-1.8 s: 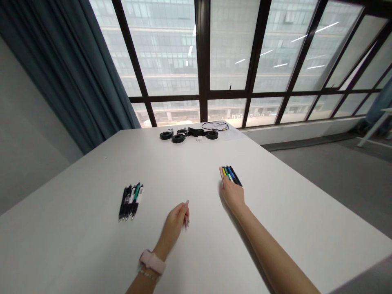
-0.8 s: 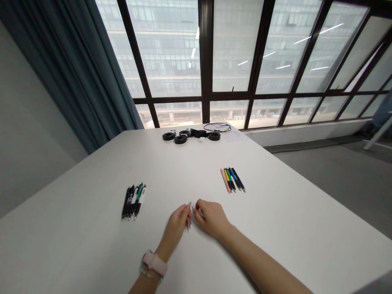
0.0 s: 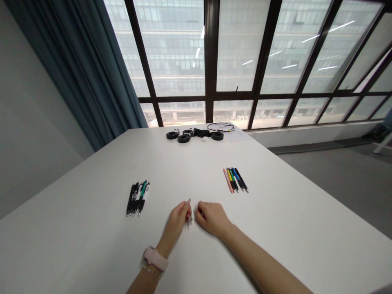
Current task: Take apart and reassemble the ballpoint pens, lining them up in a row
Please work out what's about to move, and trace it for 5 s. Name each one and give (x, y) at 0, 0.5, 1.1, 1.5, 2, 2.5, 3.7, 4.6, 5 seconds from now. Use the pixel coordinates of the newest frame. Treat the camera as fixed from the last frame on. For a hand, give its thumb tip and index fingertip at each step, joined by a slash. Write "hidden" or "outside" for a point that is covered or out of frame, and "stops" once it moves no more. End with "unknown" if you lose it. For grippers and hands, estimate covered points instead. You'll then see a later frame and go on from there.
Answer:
white pen barrel with black grip and clip: (145, 198) (145, 198) (146, 197) (145, 197) (149, 197) (150, 198) (194, 199) stops
left hand: (190, 200)/(189, 213) (147, 201)/(143, 201) (144, 203)/(140, 203) (144, 203)/(139, 203) (147, 203)/(141, 205) (149, 204)/(143, 208) (190, 209)/(188, 213) (181, 207)/(181, 213) (181, 207)/(182, 212)
right hand: (199, 211)/(200, 214) (198, 211)/(200, 214) (198, 211)/(200, 214) (198, 210)/(200, 213) (198, 210)/(200, 214) (198, 210)/(200, 213) (197, 211)/(199, 213) (203, 204)/(204, 208) (194, 210)/(200, 212)

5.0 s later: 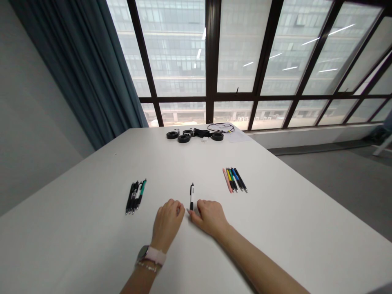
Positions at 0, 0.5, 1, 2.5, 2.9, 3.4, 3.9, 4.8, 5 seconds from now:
white pen barrel with black grip and clip: (192, 200) (192, 201) (192, 200) (179, 198) (181, 198) (178, 199) (177, 201) (182, 199) (179, 198)
left hand: (181, 206)/(181, 212) (181, 206)/(181, 211) (181, 206)/(181, 211) (179, 197)/(182, 201) (180, 196)/(183, 198) (180, 196)/(181, 203) (178, 196)/(177, 207) (190, 203)/(186, 212) (187, 200)/(183, 211)
right hand: (193, 210)/(199, 212) (188, 217)/(195, 213) (189, 213)/(194, 212) (197, 198)/(196, 210) (202, 194)/(197, 209) (195, 203)/(195, 212) (190, 210)/(193, 211) (188, 215)/(193, 214) (189, 214)/(191, 215)

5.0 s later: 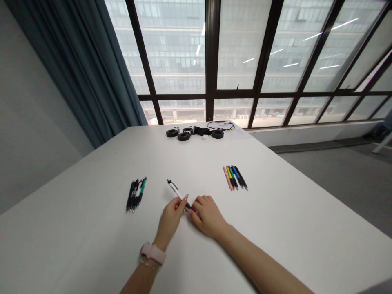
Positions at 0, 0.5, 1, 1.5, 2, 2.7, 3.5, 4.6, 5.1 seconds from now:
white pen barrel with black grip and clip: (180, 196) (180, 195) (179, 196) (178, 195) (179, 195) (178, 195) (177, 195) (174, 194) (162, 193)
left hand: (188, 198)/(184, 209) (188, 198)/(184, 207) (188, 198)/(184, 207) (188, 198)/(185, 207) (188, 198)/(185, 207) (188, 198)/(185, 207) (187, 197)/(186, 205) (180, 194)/(182, 200) (168, 192)/(172, 197)

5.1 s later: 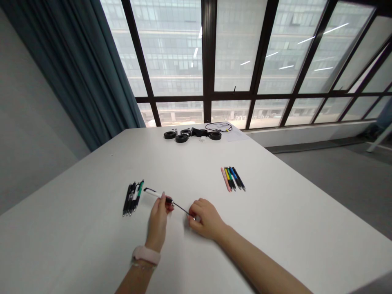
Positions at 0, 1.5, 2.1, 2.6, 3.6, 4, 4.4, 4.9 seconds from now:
white pen barrel with black grip and clip: (159, 195) (186, 201) stops
thin ink refill: (183, 210) (192, 202) stops
left hand: (165, 194)/(169, 199) (190, 203)/(185, 214) (190, 202)/(184, 213) (189, 201)/(185, 212) (186, 204)/(185, 203) stops
right hand: (191, 219)/(191, 220) (194, 207)/(197, 209) (194, 211)/(197, 211) (201, 202)/(202, 203) (200, 203)/(200, 202) (200, 204)/(199, 202) (200, 203)/(199, 202) (207, 193)/(206, 195)

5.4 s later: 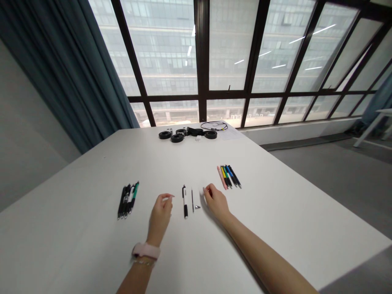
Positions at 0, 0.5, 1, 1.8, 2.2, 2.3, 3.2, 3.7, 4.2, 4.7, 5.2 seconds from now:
white pen barrel with black grip and clip: (185, 202) (185, 202) (185, 202) (185, 202) (182, 201) (182, 201) (178, 199) (179, 199) (177, 198) (175, 198) (167, 192)
thin ink refill: (192, 201) (192, 201) (192, 201) (192, 201) (192, 201) (192, 201) (191, 201) (191, 201) (191, 197) (188, 199) (183, 199)
left hand: (172, 197)/(171, 198) (169, 197)/(168, 197) (170, 197)/(169, 197) (184, 203)/(179, 208) (185, 206)/(181, 204) (184, 206)/(181, 202) (180, 202)/(183, 201) (179, 202)/(183, 202) (178, 201)/(181, 200) (176, 199)/(179, 199) (169, 194)/(169, 190)
right hand: (206, 190)/(205, 194) (206, 189)/(205, 194) (206, 190)/(205, 195) (199, 193)/(200, 195) (196, 199)/(193, 196) (196, 200)/(193, 196) (198, 205)/(194, 200) (197, 206)/(192, 201) (189, 209)/(188, 206) (189, 207)/(185, 200) (189, 207)/(183, 198)

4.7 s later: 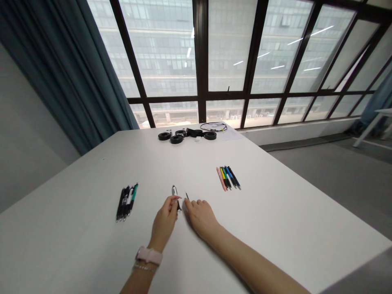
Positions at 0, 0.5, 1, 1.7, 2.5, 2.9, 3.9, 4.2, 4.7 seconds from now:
white pen barrel with black grip and clip: (176, 199) (168, 193) (159, 195) (158, 198) (175, 197) (176, 198) stops
thin ink refill: (189, 201) (184, 201) (176, 209) (179, 207) hidden hidden hidden hidden hidden
left hand: (177, 201)/(179, 200) (169, 196)/(170, 191) (162, 195)/(163, 192) (161, 197)/(161, 194) (182, 202)/(181, 197) (182, 202)/(182, 196) (184, 199)/(180, 194) (184, 200)/(181, 198) (182, 199)/(180, 199)
right hand: (191, 209)/(186, 202) (190, 208)/(184, 200) (186, 218)/(180, 211) (187, 216)/(181, 210) (192, 204)/(189, 199) (190, 206)/(187, 201) (187, 212)/(184, 208) stops

